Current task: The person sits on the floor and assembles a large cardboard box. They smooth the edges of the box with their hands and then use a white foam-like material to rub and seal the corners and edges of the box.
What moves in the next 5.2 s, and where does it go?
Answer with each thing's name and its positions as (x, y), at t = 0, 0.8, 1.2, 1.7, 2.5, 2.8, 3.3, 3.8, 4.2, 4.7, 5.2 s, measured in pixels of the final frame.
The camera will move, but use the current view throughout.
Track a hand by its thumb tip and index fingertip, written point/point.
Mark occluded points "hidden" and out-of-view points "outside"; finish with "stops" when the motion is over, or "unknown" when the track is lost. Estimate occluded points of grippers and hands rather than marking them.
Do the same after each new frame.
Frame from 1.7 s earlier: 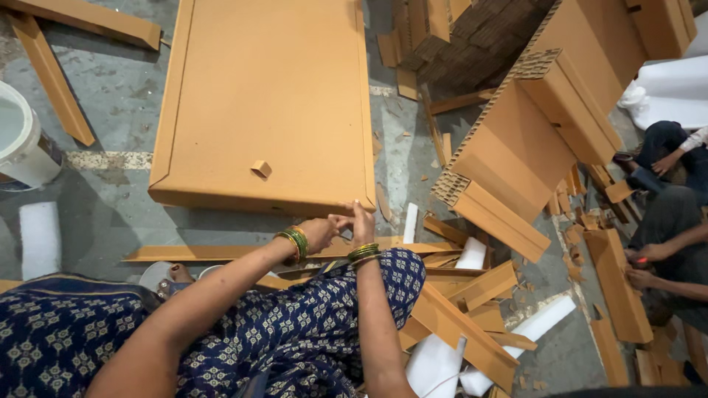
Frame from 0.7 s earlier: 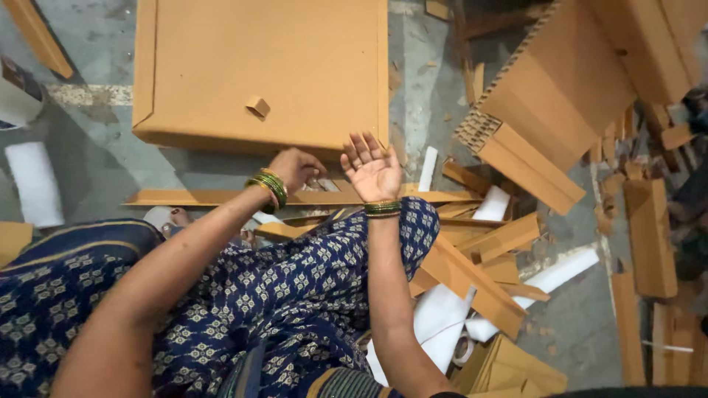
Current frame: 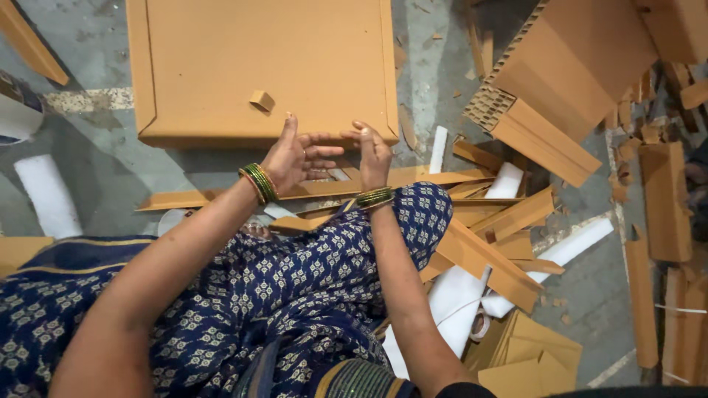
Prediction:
small folded cardboard corner piece: (262, 101) (262, 101) (262, 101) (262, 101) (262, 101) (231, 102) (392, 133) (414, 136) (408, 126) (391, 123) (320, 117)
left hand: (288, 116)/(331, 139) (374, 166)/(367, 129) (343, 152)/(330, 117) (358, 185)/(365, 169) (234, 79)/(237, 89) (187, 140)/(182, 150) (213, 110)/(169, 63) (295, 141)/(278, 102) (307, 133)/(271, 87) (283, 142)/(269, 95) (280, 122)/(271, 94)
right hand: (363, 131)/(355, 123) (382, 128)/(352, 132) (359, 125)/(346, 112) (398, 140)/(353, 116) (254, 115)/(257, 104) (253, 108)/(246, 77) (385, 135)/(406, 117) (419, 136)/(426, 132) (408, 129)/(423, 124) (389, 121)/(410, 115) (336, 120)/(335, 106)

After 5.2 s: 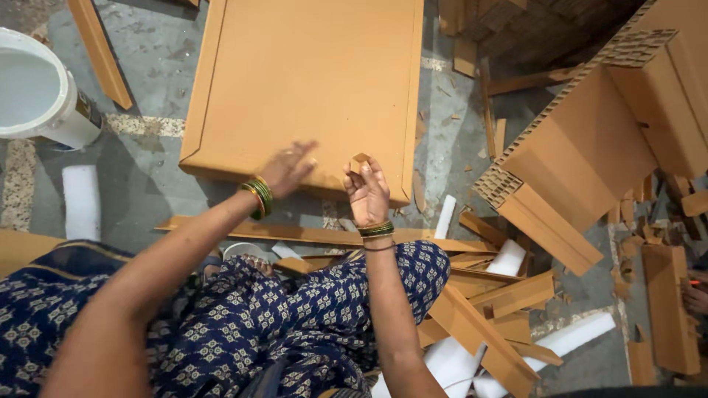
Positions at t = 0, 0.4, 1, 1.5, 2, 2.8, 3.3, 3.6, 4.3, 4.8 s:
small folded cardboard corner piece: (358, 164) (348, 167) (336, 171) (236, 248) (88, 143) (49, 155) outside (79, 172) (43, 158) (17, 198)
left hand: (314, 163)/(310, 139) (334, 165)/(343, 165) (333, 172)/(335, 161) (231, 255)/(238, 239) (84, 137)/(67, 110) (35, 150)/(20, 129) outside (76, 165)/(59, 151) (30, 156)/(14, 138) (1, 197)/outside
right hand: (365, 168)/(365, 157) (348, 175)/(356, 155) (348, 175)/(352, 155) (348, 145)/(337, 147) (333, 168)/(334, 144) (337, 159)/(315, 163) (310, 177)/(309, 152) (324, 168)/(313, 160) (327, 165)/(315, 159) (310, 179)/(314, 159)

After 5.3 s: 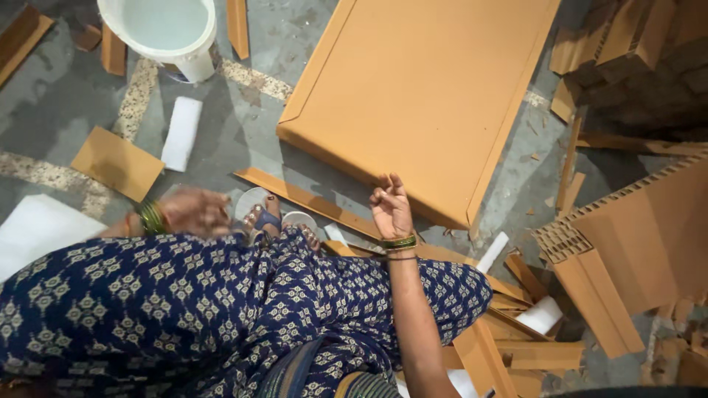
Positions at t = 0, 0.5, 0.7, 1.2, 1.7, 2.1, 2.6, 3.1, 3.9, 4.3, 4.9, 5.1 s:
small folded cardboard corner piece: hidden hidden hidden (258, 158) (280, 172) (279, 87) (249, 36) outside (256, 8) (302, 48) (310, 115) (320, 105)
white foam strip: (181, 134) (201, 133) (235, 156) (249, 144) (249, 144) (249, 144) (242, 126) (256, 111) (333, 99) (350, 102) (364, 148) (379, 147)
flat rectangular cardboard piece: (117, 164) (123, 163) (151, 148) (198, 136) stops
left hand: (215, 154)/(217, 155) (221, 159)/(214, 151) (230, 158)/(219, 140) (242, 170)/(267, 95) (271, 171)/(299, 76) (268, 99)/(249, 16) (250, 57)/outside (18, 103)/outside (248, 21)/outside (286, 48)/(281, 15) (303, 123)/(298, 79) (316, 118)/(308, 73)
right hand: (384, 194)/(393, 176) (397, 202)/(395, 193) (394, 195)/(393, 186) (326, 163)/(318, 154) (340, 140)/(295, 112) (280, 135)/(284, 115) (264, 146)/(259, 110) (282, 139)/(290, 125) (363, 117)/(334, 104) (378, 135)/(345, 105) (377, 142)/(367, 132) (386, 144)/(383, 128)

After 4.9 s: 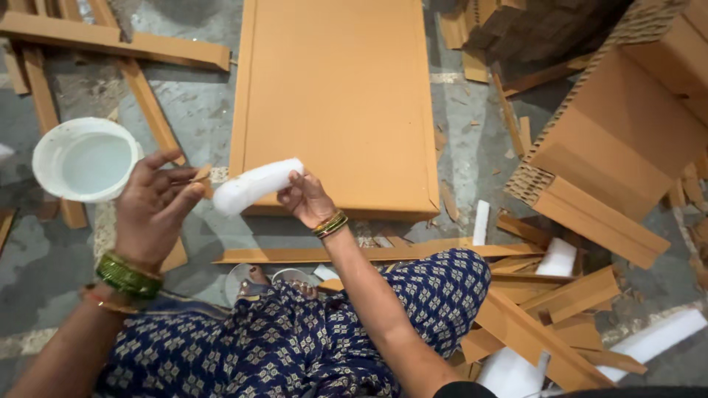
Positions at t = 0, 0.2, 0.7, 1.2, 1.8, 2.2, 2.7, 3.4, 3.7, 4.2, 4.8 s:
small folded cardboard corner piece: (202, 179) (206, 168) (158, 162) (73, 149) (15, 147) (61, 156) (70, 147) (70, 141) (64, 144) (48, 136) (30, 140)
white foam strip: (258, 185) (264, 178) (344, 124) (347, 109) (231, 105) (95, 119) (34, 139) (88, 155) (112, 162) (100, 110) (170, 129)
left hand: (198, 188)/(178, 155) (205, 180)/(183, 147) (139, 161)/(139, 148) (49, 153)/(61, 141) outside (31, 155)/(19, 130) (44, 153)/(31, 123) (55, 154)/(38, 126) (42, 149)/(27, 127) (23, 140)/(8, 119) (6, 145)/outside
right hand: (293, 172)/(284, 167) (299, 169)/(292, 157) (359, 125)/(345, 122) (367, 108)/(356, 103) (252, 115)/(255, 110) (115, 132)/(117, 121) (71, 157)/(56, 131) (107, 173)/(90, 161) (130, 172)/(97, 144) (124, 120)/(125, 113) (185, 132)/(186, 132)

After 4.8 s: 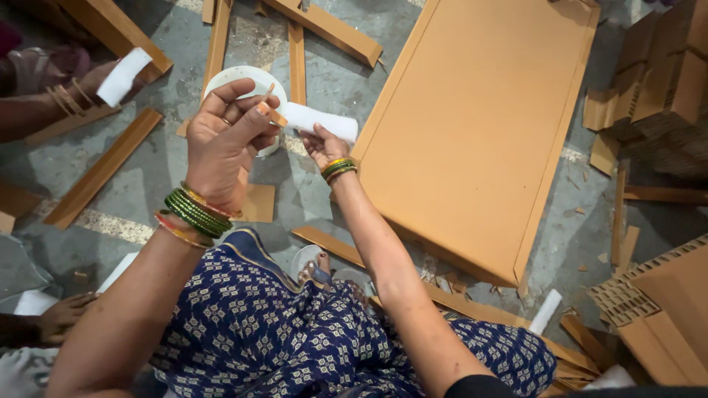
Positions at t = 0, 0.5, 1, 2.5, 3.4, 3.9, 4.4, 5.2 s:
small folded cardboard corner piece: (273, 109) (260, 89) (289, 129) (352, 203) (351, 192) (347, 191) (346, 192) (424, 237)
white foam strip: (317, 122) (315, 57) (483, 96) (629, 253) (487, 199) (487, 200) (493, 203) (569, 278)
left hand: (262, 109)/(251, 87) (243, 90)/(251, 82) (279, 129)/(280, 112) (345, 206)/(349, 187) (335, 184)/(347, 185) (329, 181)/(343, 186) (329, 183)/(342, 186) (422, 242)/(421, 237)
right hand: (317, 126)/(315, 125) (323, 72)/(303, 62) (473, 131)/(448, 86) (609, 267)/(611, 221) (494, 220)/(473, 179) (495, 220)/(474, 179) (495, 224)/(477, 182) (566, 293)/(556, 260)

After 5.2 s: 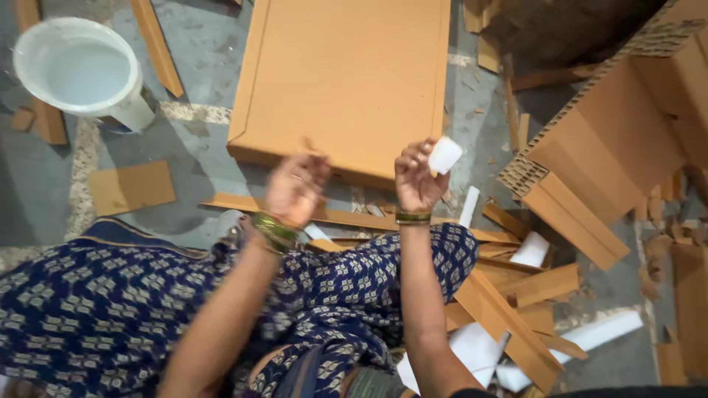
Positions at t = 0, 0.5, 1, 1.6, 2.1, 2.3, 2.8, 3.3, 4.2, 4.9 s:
small folded cardboard corner piece: (311, 151) (317, 157) (323, 159) (330, 159) (322, 154) (319, 154) (320, 153) (318, 158) (320, 160) (314, 152)
white foam strip: (445, 155) (387, 166) (387, 162) (396, 160) (356, 187) (347, 189) (343, 185) (368, 178) (365, 155) (355, 180)
left hand: (309, 155)/(309, 152) (305, 154)/(318, 149) (314, 163)/(316, 144) (313, 153)/(325, 154) (308, 151)/(315, 152) (308, 150)/(313, 152) (306, 151)/(312, 154) (305, 153)/(310, 151) (309, 156)/(314, 155) (302, 150)/(307, 151)
right hand: (445, 168)/(433, 142) (385, 171)/(378, 157) (384, 172)/(377, 158) (375, 163)/(387, 144) (346, 178)/(362, 168) (339, 182)/(353, 173) (340, 178)/(353, 171) (349, 178)/(364, 162) (350, 169)/(357, 153) (341, 172)/(354, 158)

